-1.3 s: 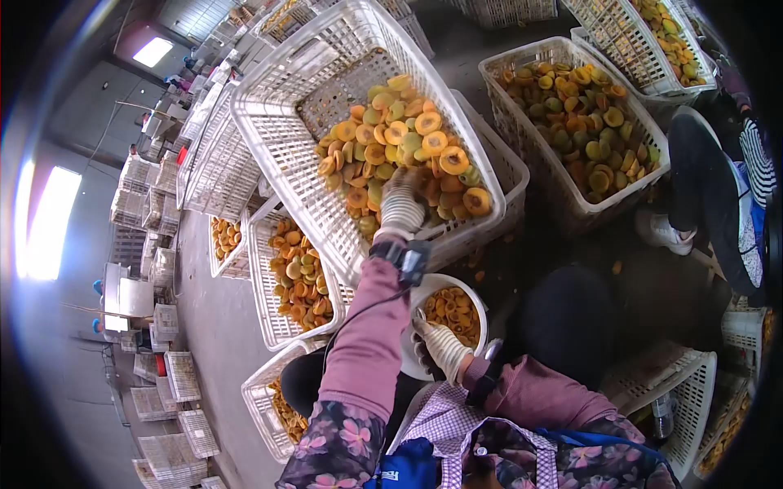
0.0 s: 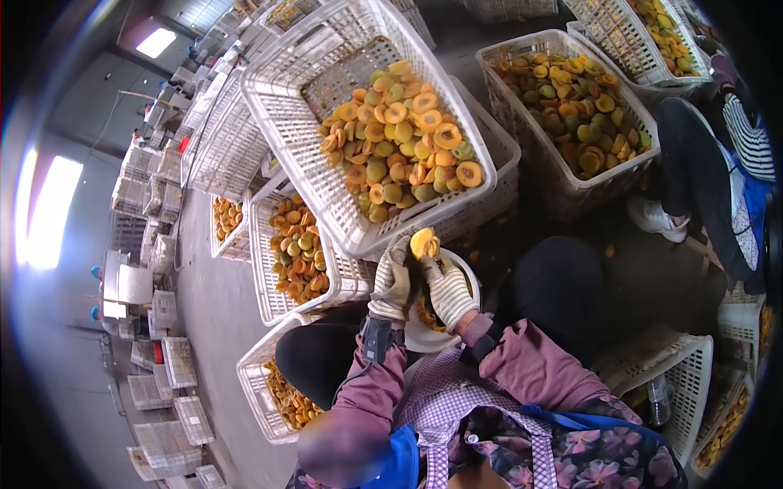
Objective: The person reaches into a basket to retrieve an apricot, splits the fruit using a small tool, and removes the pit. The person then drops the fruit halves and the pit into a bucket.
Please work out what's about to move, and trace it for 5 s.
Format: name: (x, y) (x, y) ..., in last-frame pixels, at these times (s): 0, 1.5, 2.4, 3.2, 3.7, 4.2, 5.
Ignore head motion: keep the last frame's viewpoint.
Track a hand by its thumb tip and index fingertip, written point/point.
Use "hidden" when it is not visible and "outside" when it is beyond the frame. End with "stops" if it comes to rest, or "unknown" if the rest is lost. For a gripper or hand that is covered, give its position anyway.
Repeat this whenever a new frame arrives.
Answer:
small metal pitting tool: (427, 260) (409, 288) (410, 271) (410, 284) (414, 298) (420, 299) (434, 259)
yellow apricot half: (425, 243) (280, 233) hidden hidden hidden hidden hidden
yellow-green apricot half: hidden hidden (404, 262) (406, 281) stops
left hand: (407, 244)/(417, 230) (348, 208)/(346, 187) (384, 249)/(406, 247) (401, 282)/(392, 256) (407, 283)/(400, 256) (405, 273)/(408, 257) (394, 264)/(396, 259)
right hand: (425, 259)/(421, 260) (409, 287)/(407, 312) (409, 285)/(413, 278) (406, 298)/(409, 290) (408, 303)/(412, 296) (410, 306)/(412, 304) (425, 271)/(432, 270)

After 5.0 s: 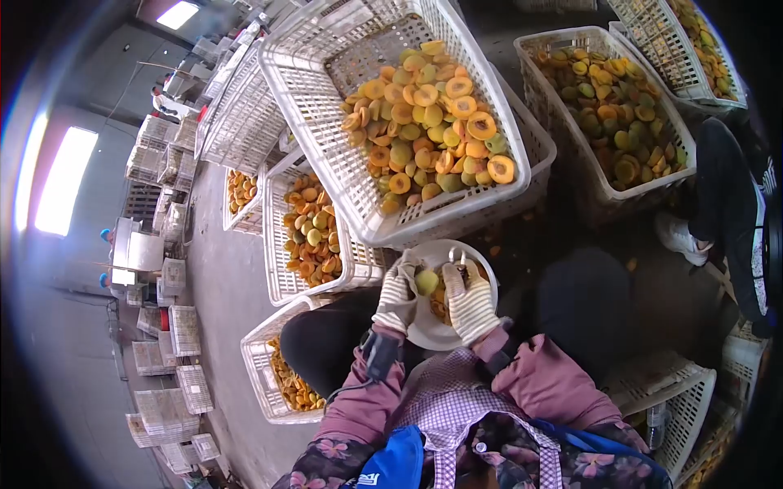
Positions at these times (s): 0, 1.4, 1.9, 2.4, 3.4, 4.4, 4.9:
small metal pitting tool: (456, 258) (431, 293) (443, 279) (461, 244) (483, 245) (475, 252) (477, 248)
left hand: (413, 260)/(415, 253) (414, 248)/(434, 271) (384, 198)/(392, 188) (443, 201)/(451, 195) (483, 154)/(485, 141) (399, 193)/(399, 182) (424, 189)/(429, 182)
right hand: (446, 272)/(453, 269) (424, 301)/(422, 300) (442, 280)/(432, 305) (456, 253)/(446, 261) (478, 246)/(465, 264) (469, 256)/(459, 263) (468, 253)/(460, 257)

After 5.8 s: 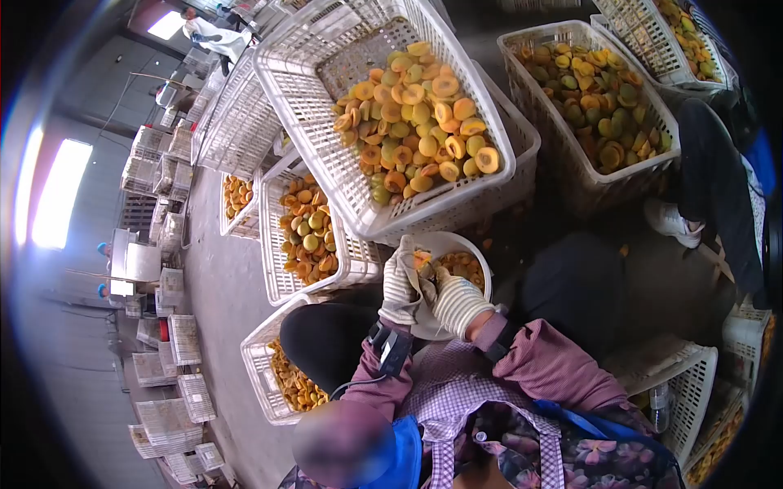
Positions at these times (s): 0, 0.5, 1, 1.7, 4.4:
small metal pitting tool: (429, 270) (411, 298) (416, 288) (431, 254) (440, 235)
orange apricot half: (421, 259) (416, 285) hidden hidden hidden
left hand: (401, 244)/(417, 248) (399, 250)/(420, 260) (392, 186)/(379, 180) (406, 244)/(407, 226) (391, 223)/(400, 213)
right hand: (423, 279)/(434, 278) (409, 301)/(413, 323) (412, 292)/(427, 290) (427, 264)/(434, 257) (434, 245)/(436, 244)

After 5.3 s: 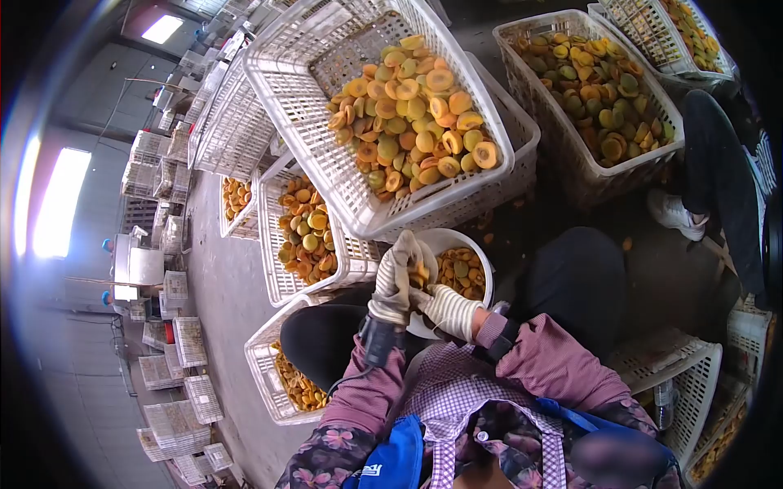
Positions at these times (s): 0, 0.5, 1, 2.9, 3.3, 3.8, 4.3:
small metal pitting tool: (422, 287) (422, 262) (432, 246) (413, 293) (407, 270) (420, 254) (405, 290)
yellow-orange apricot half: hidden hidden (423, 225) (313, 241) hidden hidden hidden
yellow-orange apricot half: hidden hidden hidden hidden hidden (410, 247) (404, 275)
left hand: (403, 241)/(419, 259) (397, 180)/(387, 176) (407, 222)/(409, 202) (375, 240)/(355, 233) (409, 188)/(401, 187) (398, 240)/(407, 230) (386, 245)/(403, 253)
right hand: (409, 293)/(410, 305) (420, 268)/(416, 288) (423, 257)/(427, 257) (410, 296)/(412, 317) (410, 274)/(410, 293) (416, 271)/(424, 263) (403, 300)/(410, 322)

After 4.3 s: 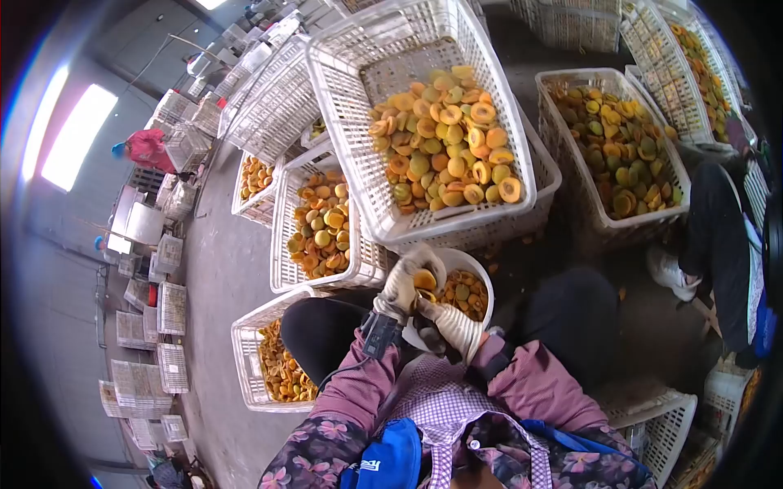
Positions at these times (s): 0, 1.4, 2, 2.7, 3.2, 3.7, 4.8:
small metal pitting tool: (421, 296) hidden hidden (444, 279) (443, 286) (431, 291) (444, 279)
yellow-orange apricot half: hidden hidden hidden (433, 268) (434, 274) (332, 222) hidden
left hand: (413, 251)/(426, 262) (402, 198)/(402, 202) (425, 205)/(420, 196) (424, 280)/(422, 256) (423, 266)/(432, 266) (385, 232)/(372, 219) (419, 267)/(432, 260)
right hand: (418, 305)/(419, 327) (448, 280)/(434, 291) (443, 278)/(430, 291) (437, 287)/(443, 273) (431, 291)/(437, 286) (435, 288)/(427, 312) (434, 289)/(444, 283)

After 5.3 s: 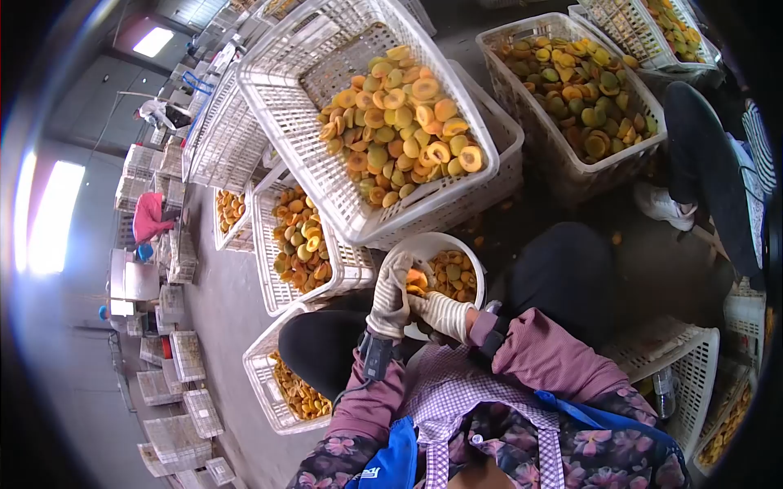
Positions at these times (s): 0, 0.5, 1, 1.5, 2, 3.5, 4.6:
left hand: (402, 264)/(413, 262) (391, 187)/(387, 187) (386, 200)/(395, 197) (396, 282)/(404, 288) (379, 292)/(388, 299) (409, 182)/(409, 169) (380, 234)/(392, 224)
right hand: (403, 296)/(397, 303) (413, 270)/(417, 292) (419, 249)/(417, 258) (420, 261)/(410, 248) (415, 259)/(402, 253) (436, 269)/(442, 274) (395, 271)/(397, 254)

